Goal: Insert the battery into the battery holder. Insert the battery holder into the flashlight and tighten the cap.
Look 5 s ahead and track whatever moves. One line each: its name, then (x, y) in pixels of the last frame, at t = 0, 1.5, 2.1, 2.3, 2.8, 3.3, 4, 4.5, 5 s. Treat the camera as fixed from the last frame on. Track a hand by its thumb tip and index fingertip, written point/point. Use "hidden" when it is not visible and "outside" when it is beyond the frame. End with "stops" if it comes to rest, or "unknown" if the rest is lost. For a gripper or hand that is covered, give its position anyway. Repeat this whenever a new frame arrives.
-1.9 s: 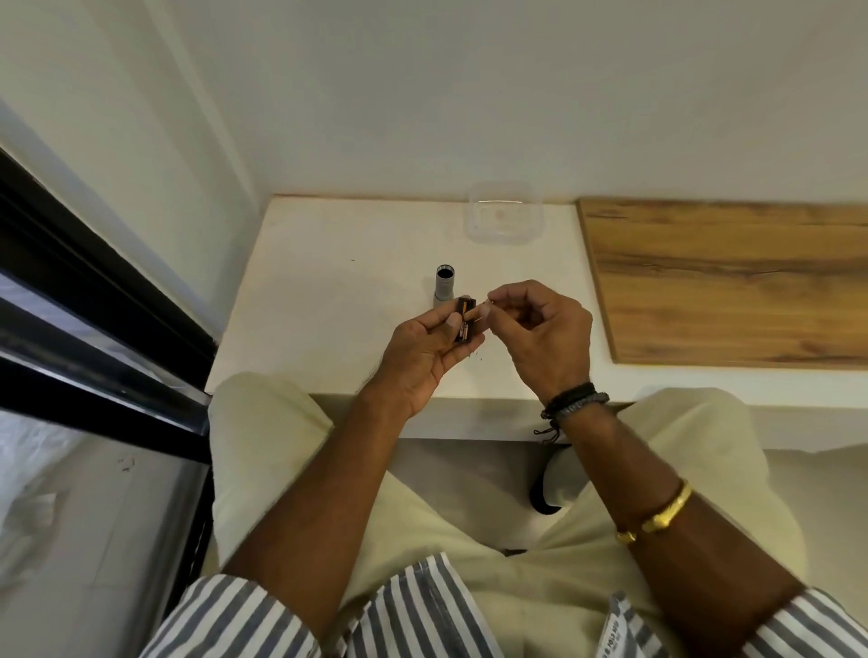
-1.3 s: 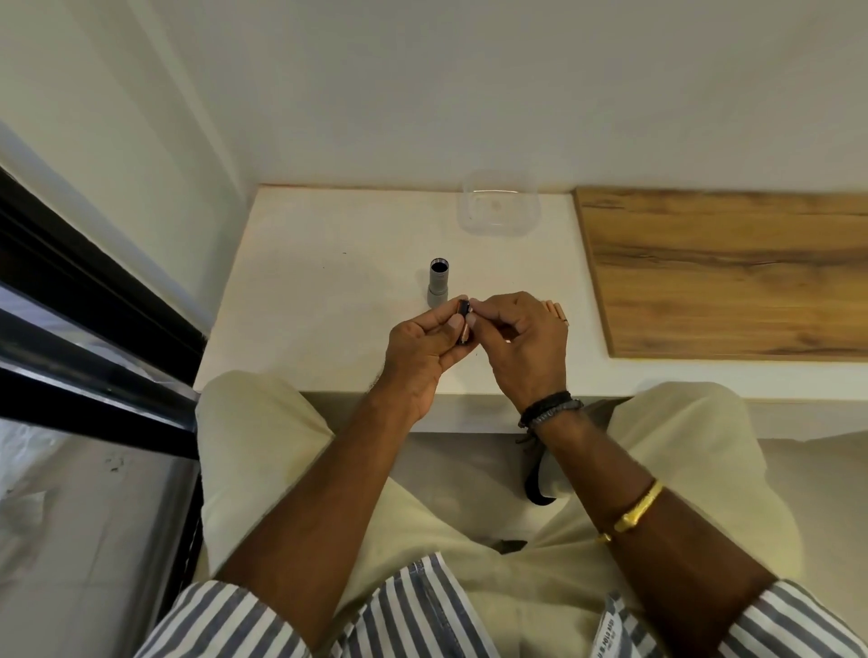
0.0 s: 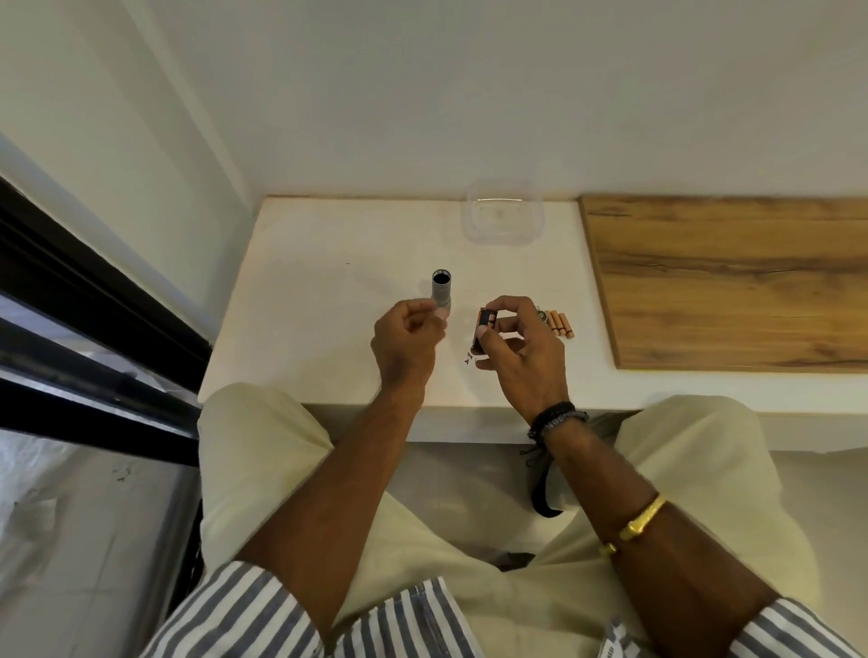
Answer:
silver flashlight: (441, 290) (466, 334) (473, 344) (474, 346) (467, 335) (470, 338) (471, 343) stops
silver flashlight tail cap: (541, 316) (541, 316) (541, 316) (541, 315) (506, 321) (496, 342) (492, 346) stops
left hand: (441, 310)/(432, 303) (466, 344)/(465, 321) (460, 354)/(472, 332) (463, 356)/(476, 337) (458, 345)/(465, 323) (465, 350)/(470, 325) stops
right hand: (485, 325)/(490, 308) (485, 335)/(488, 327) (541, 323)/(551, 303) (539, 322)/(545, 311) (500, 332)/(502, 317) (492, 350)/(495, 329) (490, 348)/(493, 329) (492, 327)/(496, 352) (490, 339)/(490, 345)

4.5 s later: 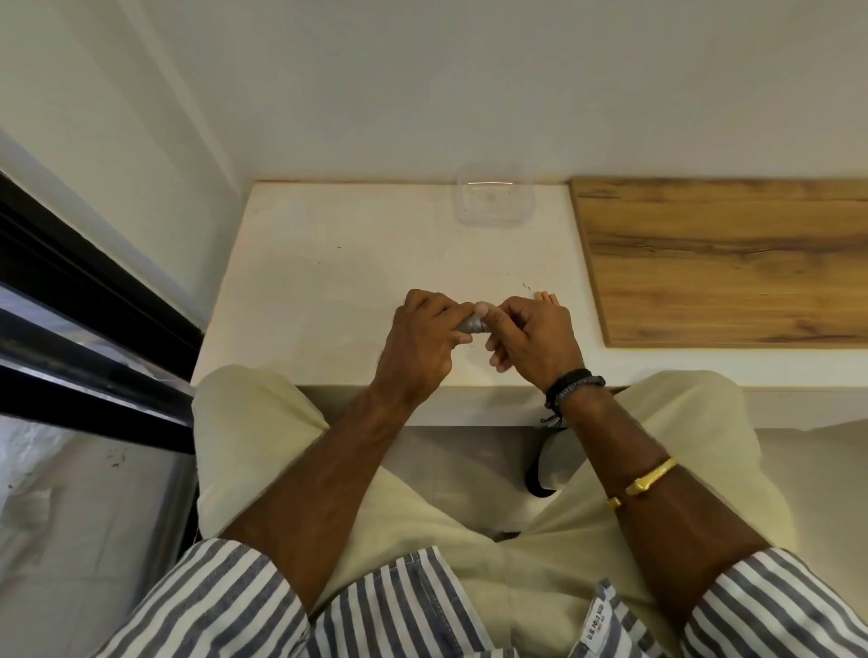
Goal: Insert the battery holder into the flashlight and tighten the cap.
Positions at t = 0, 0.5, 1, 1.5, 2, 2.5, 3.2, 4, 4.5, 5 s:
silver flashlight: (465, 324) (463, 324) (462, 323) (461, 324) (469, 330) (466, 326) (467, 327) (468, 333) (466, 316) (514, 322)
silver flashlight tail cap: (483, 323) (482, 321) (481, 320) (480, 320) (487, 329) (483, 324) (483, 324) (488, 312) (491, 305) (553, 305)
left hand: (455, 340)/(462, 312) (456, 335)/(462, 310) (453, 335)/(459, 311) (455, 332)/(460, 310) (463, 342)/(469, 315) (460, 336)/(466, 312) (464, 336)/(468, 313) (467, 339)/(473, 327) (468, 327)/(460, 291) (377, 276)/(431, 286)
right hand: (483, 304)/(487, 330) (481, 317)/(481, 324) (482, 326)/(485, 315) (478, 323)/(485, 308) (490, 303)/(493, 353) (486, 315)/(489, 331) (483, 315)/(489, 331) (484, 306)/(504, 342) (477, 305)/(476, 307) (548, 296)/(527, 299)

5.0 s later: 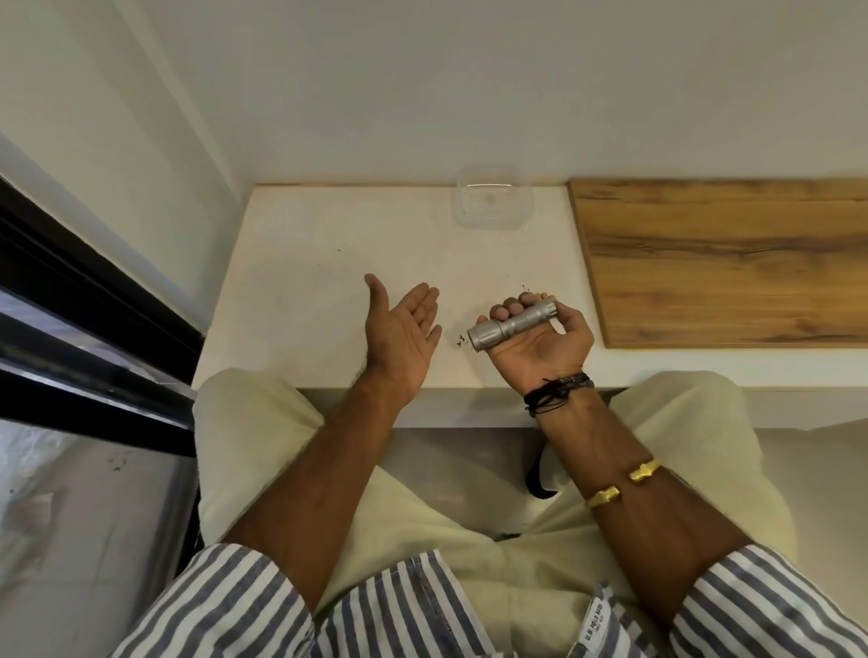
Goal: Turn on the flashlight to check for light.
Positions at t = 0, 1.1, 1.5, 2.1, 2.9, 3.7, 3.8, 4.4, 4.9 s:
silver flashlight: (513, 324) (515, 320) (508, 315) (531, 273) (522, 277) (527, 314) (525, 315) (511, 316) (463, 296)
silver flashlight tail cap: (551, 308) (555, 309) (547, 298) (549, 280) (560, 283) (567, 301) (567, 303) (543, 293) (471, 280)
left hand: (376, 279)/(430, 289) (372, 278)/(432, 288) (371, 275)/(433, 290) (349, 277)/(403, 281) (346, 281)/(398, 284) (385, 283)/(443, 301) (387, 284)/(445, 301) (440, 294)/(439, 297) (458, 311)/(453, 298)
right hand: (546, 298)/(526, 302) (550, 301)/(535, 302) (540, 294)/(528, 292) (511, 280)/(526, 261) (520, 276)/(528, 261) (565, 293)/(541, 292) (564, 298)/(542, 295) (508, 309)/(516, 293) (446, 304)/(459, 276)

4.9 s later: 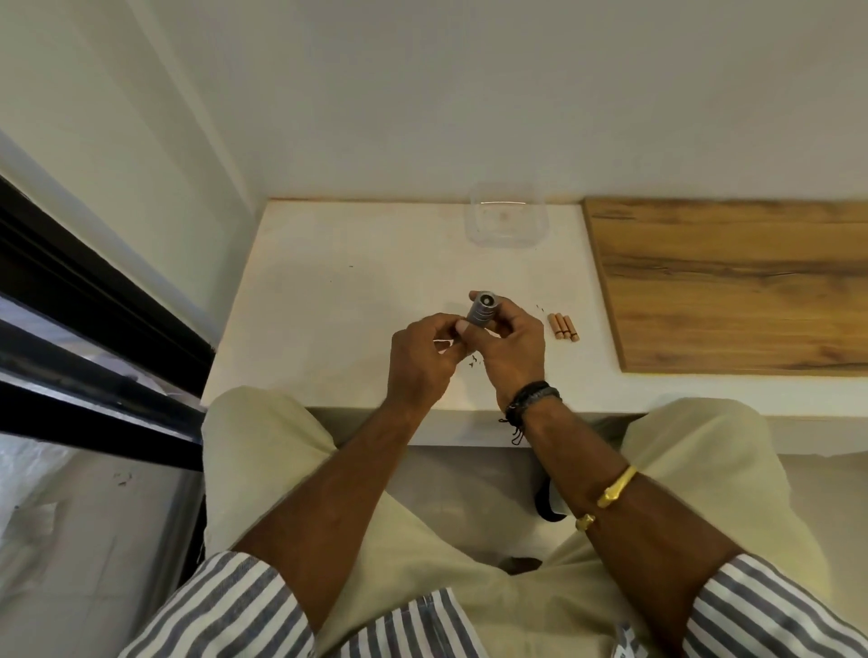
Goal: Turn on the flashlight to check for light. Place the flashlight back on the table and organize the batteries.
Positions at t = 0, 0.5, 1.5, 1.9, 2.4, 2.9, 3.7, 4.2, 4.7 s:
silver flashlight: (477, 317) (437, 236) (419, 183) stops
silver flashlight tail cap: (487, 303) (443, 217) (419, 166) (420, 160) stops
three copper-colored batteries: (563, 327) (563, 327) hidden hidden hidden hidden (565, 330) (557, 337) (545, 337)
left hand: (473, 334)/(467, 319) (434, 253)/(435, 239) (412, 194)/(415, 183) (415, 189)/(414, 179) (419, 202)/(416, 196) (487, 279)/(486, 271) (553, 318)/(559, 310) (548, 337)/(549, 328) (529, 332)/(540, 332)
right hand: (461, 326)/(474, 298) (431, 246)/(446, 220) (415, 192)/(424, 173) (420, 194)/(425, 173) (451, 193)/(457, 178) (532, 271)/(536, 261) (560, 330)/(569, 333) (554, 339)/(559, 337) (549, 337)/(546, 332)

